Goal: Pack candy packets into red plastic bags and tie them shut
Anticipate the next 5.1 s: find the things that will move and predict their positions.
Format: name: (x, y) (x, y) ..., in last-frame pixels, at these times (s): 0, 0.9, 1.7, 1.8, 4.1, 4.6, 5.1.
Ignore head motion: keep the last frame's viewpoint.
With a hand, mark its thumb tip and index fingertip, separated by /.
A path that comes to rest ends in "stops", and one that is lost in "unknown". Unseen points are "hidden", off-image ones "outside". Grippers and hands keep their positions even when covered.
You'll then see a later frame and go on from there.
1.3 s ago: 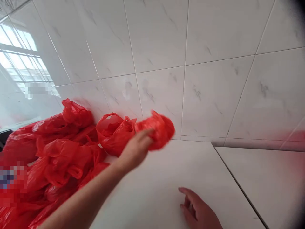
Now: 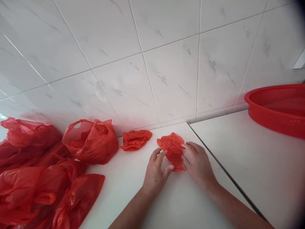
red plastic bag: (173, 149) (168, 149) (165, 146) (166, 143) (171, 155) (180, 173) (176, 187)
left hand: (171, 165)/(167, 151) (139, 152)/(141, 152) (152, 151)/(158, 148) (158, 154)/(161, 155) (148, 146)/(154, 147) (152, 157)/(154, 154) unknown
right hand: (186, 156)/(182, 145) (199, 145)/(202, 146) (176, 164)/(176, 153) (173, 168)/(179, 146) (186, 154)/(182, 150) (179, 174)/(177, 163) (183, 167)/(179, 164)

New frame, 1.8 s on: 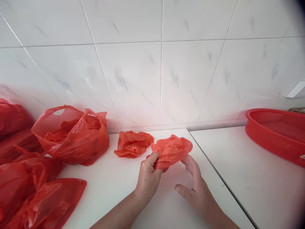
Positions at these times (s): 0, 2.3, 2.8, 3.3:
red plastic bag: (172, 151) (176, 165) (182, 187) (178, 205)
left hand: (161, 162)/(165, 165) (150, 151)/(156, 154) (164, 171)/(170, 169) unknown
right hand: (177, 182)/(185, 156) (199, 169)/(193, 163) (182, 189)/(179, 175) (190, 182)/(182, 177)

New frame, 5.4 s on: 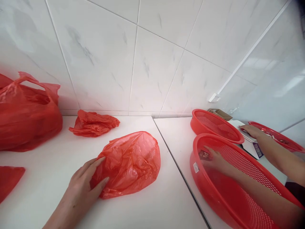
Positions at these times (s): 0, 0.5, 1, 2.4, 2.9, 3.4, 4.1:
red plastic bag: (130, 164) (130, 164) (130, 164) (130, 164) (130, 164) (130, 164) (125, 170)
red candy packets: hidden hidden hidden hidden hidden (204, 148) (119, 176)
left hand: (105, 175)/(105, 158) (106, 176)/(106, 159) (103, 178)/(105, 159) (104, 176)/(104, 157) (105, 176)/(104, 157) (104, 177)/(105, 157) (96, 176)/(90, 151)

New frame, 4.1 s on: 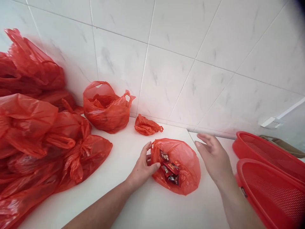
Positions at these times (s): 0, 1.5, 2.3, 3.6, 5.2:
red plastic bag: (176, 165) (181, 147) (186, 159) (181, 158) (178, 163)
left hand: (158, 162)/(151, 143) (152, 111)/(150, 114) (190, 146)/(193, 137) (171, 144)/(172, 147) (174, 176)/(173, 172)
right hand: (198, 144)/(200, 137) (228, 131)/(226, 134) (185, 130)/(184, 143) (184, 143)/(176, 135) unknown

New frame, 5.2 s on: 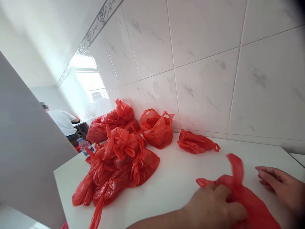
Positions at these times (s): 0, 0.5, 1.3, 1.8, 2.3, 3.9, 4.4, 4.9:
red plastic bag: (245, 204) (129, 147) (133, 164) stops
red plastic bag: (196, 142) (196, 142) (196, 142) (202, 140) (223, 138) (248, 189) (245, 186) (232, 178)
crumpled red plastic bag: hidden hidden hidden hidden (179, 134) (194, 140) stops
left hand: (240, 224)/(239, 216) (127, 161)/(130, 150) (143, 161)/(139, 148) (206, 156)/(202, 146) (186, 143)/(183, 137) (211, 163)/(209, 158) (216, 162)/(207, 164) (195, 147)/(194, 147)

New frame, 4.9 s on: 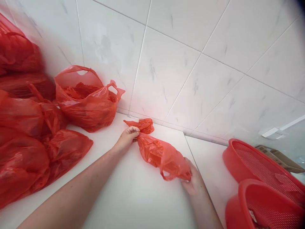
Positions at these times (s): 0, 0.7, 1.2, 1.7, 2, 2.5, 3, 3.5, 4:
red plastic bag: (163, 158) (154, 155) (169, 168) (163, 182) (152, 184) (156, 182) (157, 181) (160, 187) (163, 190)
left hand: (142, 133)/(140, 133) (156, 167)/(165, 157) (148, 170)/(148, 176) (140, 184)/(138, 195) (124, 205)/(125, 203) (135, 184)/(144, 175) (153, 207)/(154, 200) (159, 209)/(162, 204) (140, 162)/(136, 149)
right hand: (185, 158)/(183, 162) (164, 172)/(170, 156) (198, 160)/(200, 159) (168, 179)/(167, 167) (173, 184)/(172, 160) (168, 199)/(158, 185) (172, 179)/(165, 167) (169, 171)/(164, 168) (156, 182)/(150, 186)

